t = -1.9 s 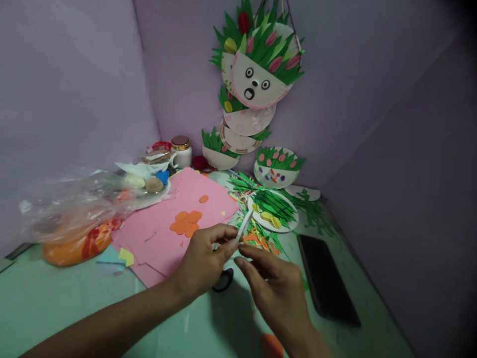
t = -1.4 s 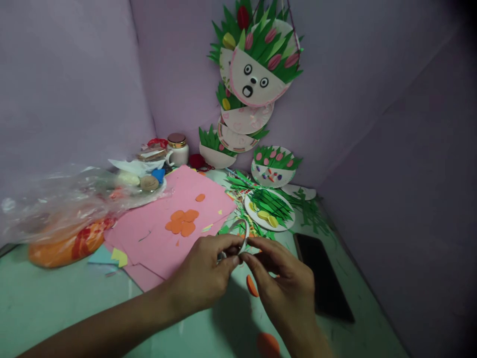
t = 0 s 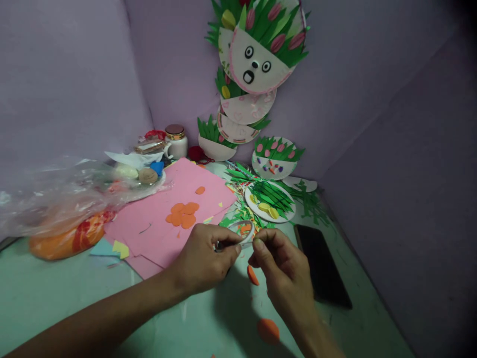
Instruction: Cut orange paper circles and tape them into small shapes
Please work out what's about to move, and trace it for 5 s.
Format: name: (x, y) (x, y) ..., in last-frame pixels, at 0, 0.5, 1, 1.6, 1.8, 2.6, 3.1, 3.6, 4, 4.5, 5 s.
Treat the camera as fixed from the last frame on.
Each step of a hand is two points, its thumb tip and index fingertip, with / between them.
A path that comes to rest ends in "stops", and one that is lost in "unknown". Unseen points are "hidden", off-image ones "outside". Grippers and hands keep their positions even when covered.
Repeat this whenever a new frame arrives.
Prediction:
thin white tape roll: (239, 233) (252, 250) (228, 228) (217, 236) stops
folded orange paper half-circle: hidden (275, 297) (275, 297) (275, 297) (278, 295) (276, 282) (277, 286) (275, 285) (274, 287) stops
short white tape strip with backing: hidden (258, 263) (331, 298) (345, 332) (345, 335) (278, 295) (281, 299) (280, 297) (280, 300) (280, 298) (281, 296)
left hand: (241, 248)/(248, 256) (251, 262)/(257, 259) (226, 238)/(231, 237) (277, 300)/(274, 307) (278, 298)/(276, 309) (271, 285)/(272, 295) (275, 290)/(277, 303) (276, 289)/(279, 301) (274, 295)/(275, 305) (278, 302)/(276, 310) (277, 300)/(278, 302)
right hand: (254, 241)/(253, 247) (263, 260)/(263, 269) (341, 305)/(339, 307) (354, 337)/(347, 337) (352, 338)/(346, 339) (285, 294)/(282, 291) (288, 297)/(281, 290) (285, 291)/(283, 289) (282, 293)/(284, 289) (282, 294)/(294, 272) (287, 288)/(303, 279)

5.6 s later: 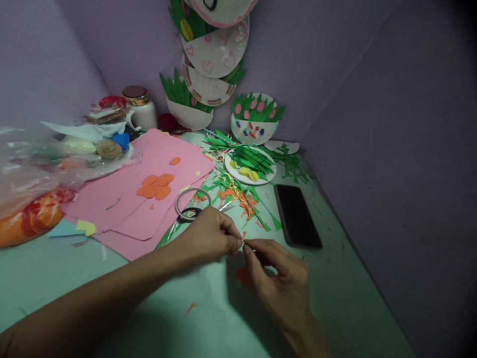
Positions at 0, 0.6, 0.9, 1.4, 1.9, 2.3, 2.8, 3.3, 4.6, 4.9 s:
folded orange paper half-circle: (244, 240) (242, 242) (242, 243) (242, 244) (244, 237) (252, 246) (251, 275) (251, 275) (247, 259) (251, 271)
short white tape strip with backing: (243, 245) (241, 246) (240, 247) (240, 249) (263, 241) (285, 309) (261, 332) stops
left hand: (239, 246)/(240, 249) (238, 247)/(243, 253) (232, 247)/(242, 257) (232, 247)/(240, 254) (228, 240)/(233, 245) (235, 246)/(241, 253) (236, 270)/(246, 274) (245, 274)/(247, 278) (240, 259)/(238, 262) (244, 269)/(242, 274)
right hand: (249, 249)/(241, 244) (247, 250)/(240, 244) (246, 250)/(240, 247) (247, 249)/(239, 247) (271, 245)/(269, 246) (290, 311)/(287, 307) (260, 276)/(261, 272) (259, 278)/(260, 273) (275, 259)/(263, 259) (253, 283)/(255, 268)

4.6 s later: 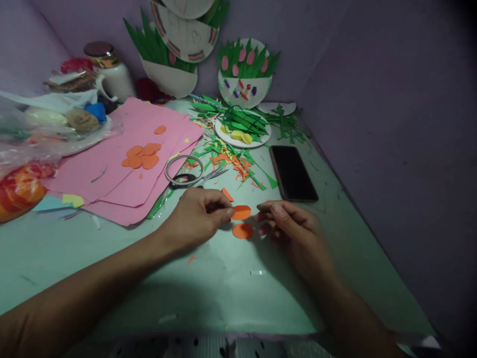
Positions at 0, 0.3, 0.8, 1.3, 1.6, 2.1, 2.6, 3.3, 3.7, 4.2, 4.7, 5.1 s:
folded orange paper half-circle: (241, 212) (245, 222) (248, 226) (250, 223) (250, 230) (237, 242) (239, 243) (242, 245) (243, 241) (237, 216) stops
orange paper circle: (243, 231) (243, 231) (243, 231) (243, 231) (243, 231) (243, 231) (244, 230) (247, 233) (241, 227) (235, 206) stops
left hand: (233, 211)/(232, 216) (237, 221)/(237, 226) (241, 224)/(240, 228) (236, 223)/(242, 229) (243, 230)/(245, 224) (227, 239)/(226, 247) (227, 238)/(229, 245) (230, 240)/(233, 247) (235, 234)/(239, 240) (228, 213)/(232, 220) (225, 213)/(227, 218) (225, 214)/(227, 219)
right hand: (268, 206)/(257, 211) (247, 231)/(249, 218) (254, 227)/(254, 224) (263, 218)/(259, 218) (255, 230)/(258, 224) (249, 230)/(251, 217) (252, 229)/(246, 221) (253, 231)/(249, 232) (242, 234)/(223, 200) (231, 207)/(232, 207) (233, 206)/(231, 200) (233, 211)/(223, 204)

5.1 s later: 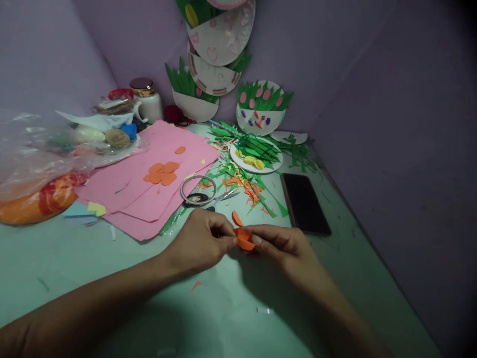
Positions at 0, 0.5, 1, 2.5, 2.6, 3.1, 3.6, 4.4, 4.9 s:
folded orange paper half-circle: (246, 245) (243, 240) (244, 240) (245, 239) (245, 239) (243, 240) (243, 253) (242, 262) (242, 262)
orange paper circle: (245, 237) (243, 236) (244, 235) (245, 234) (245, 234) (243, 235) (245, 248) (243, 257) (243, 257)
left hand: (236, 241)/(238, 246) (236, 240)/(235, 245) (230, 240)/(234, 245) (241, 246)/(241, 241) (242, 244)/(242, 244) (240, 240)/(236, 243) (233, 248)/(228, 261) (196, 196)/(201, 201) (221, 224)/(227, 223)
right hand: (246, 239)/(237, 231) (247, 243)/(237, 231) (244, 249)/(235, 234) (245, 238)/(241, 227) (245, 239)/(242, 227) (243, 235)/(241, 230) (241, 246)/(238, 242) (247, 217)/(241, 218) (253, 226)/(247, 227)

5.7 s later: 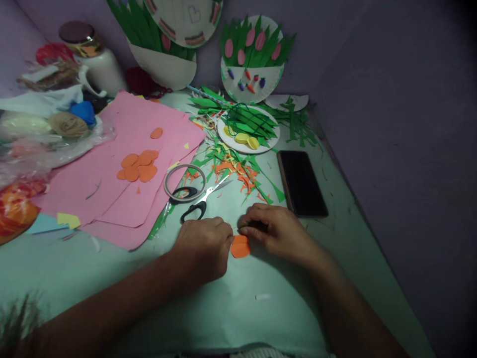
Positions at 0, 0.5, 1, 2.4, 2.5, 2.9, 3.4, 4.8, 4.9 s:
thin white tape roll: (185, 183) (185, 183) (185, 183) (185, 183) (184, 185) (200, 179) (201, 185) (203, 194) (197, 193)
left hand: (229, 237)/(229, 241) (229, 243)/(231, 245) (223, 242)/(230, 246) (157, 192)/(169, 192) (170, 202)/(181, 204) (184, 195)/(190, 198) (197, 208)/(206, 212) (191, 207)/(200, 220) (178, 194)/(188, 205)

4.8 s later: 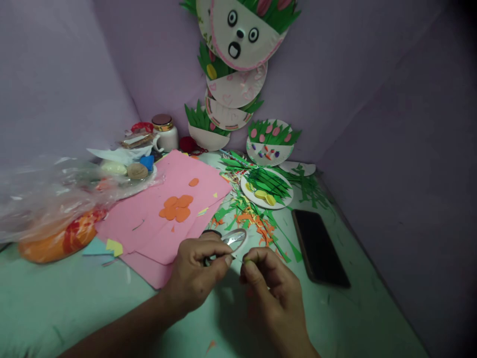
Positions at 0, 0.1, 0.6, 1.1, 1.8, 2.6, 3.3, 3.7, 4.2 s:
thin white tape roll: (232, 242) (226, 240) (215, 214) stops
folded orange paper half-circle: (254, 291) (254, 291) (254, 291) (256, 290) (259, 295) (264, 299) (266, 298) (267, 302) (269, 294)
small piece of white tape: hidden (250, 264) (284, 266) (262, 262) (267, 256) (270, 260) (274, 260) (272, 261) (278, 259)
left hand: (230, 254)/(235, 267) (219, 240)/(225, 252) (244, 275)/(244, 279) (252, 293)/(251, 293) (254, 297)/(255, 300) (262, 302)/(258, 302) (263, 301)/(263, 297) (259, 294)/(259, 297) (262, 282)/(257, 287)
right hand: (248, 261)/(245, 273) (266, 263)/(261, 272) (288, 271)/(290, 268) (269, 291)/(265, 264) (276, 290)/(270, 262) (274, 300)/(273, 265) (275, 296)/(277, 264) (277, 294)/(278, 268) (284, 294)/(283, 267)

